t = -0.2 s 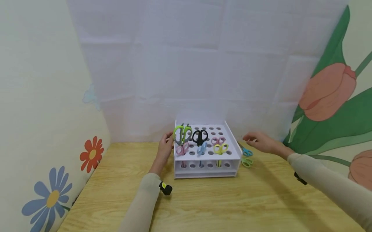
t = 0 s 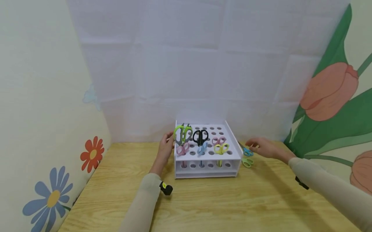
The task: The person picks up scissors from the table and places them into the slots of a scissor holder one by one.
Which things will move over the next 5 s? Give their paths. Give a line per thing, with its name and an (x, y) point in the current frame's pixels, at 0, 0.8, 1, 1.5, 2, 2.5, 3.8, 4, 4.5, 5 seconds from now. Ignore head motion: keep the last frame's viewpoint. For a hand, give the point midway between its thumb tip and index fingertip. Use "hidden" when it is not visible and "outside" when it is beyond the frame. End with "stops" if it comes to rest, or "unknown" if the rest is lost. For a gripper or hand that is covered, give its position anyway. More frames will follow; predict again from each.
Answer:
small bright blue scissors: (246, 151) (245, 149) (246, 150) (246, 150) (249, 151) (250, 150) (256, 137) (255, 133) (250, 125) (235, 125)
right hand: (242, 147) (242, 154) (242, 155) (242, 157) (247, 153) (248, 151) (253, 132) (252, 128) (246, 120) (231, 120)

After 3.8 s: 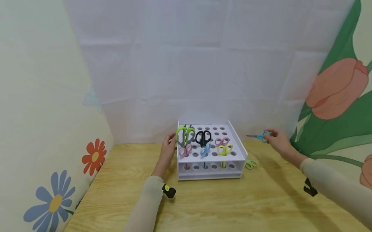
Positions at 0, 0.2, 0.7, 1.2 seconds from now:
small bright blue scissors: (260, 137) (259, 133) (254, 126) (238, 125)
right hand: (257, 132) (257, 128) (250, 120) (235, 120)

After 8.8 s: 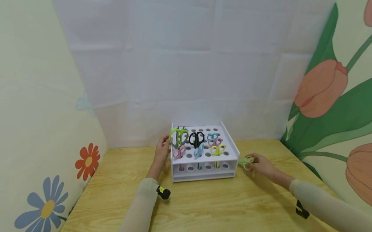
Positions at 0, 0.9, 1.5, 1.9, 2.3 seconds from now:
small pale green scissors: (245, 162) (253, 139) (240, 129) (227, 123) (222, 126)
right hand: (240, 161) (249, 138) (237, 127) (225, 121) (219, 121)

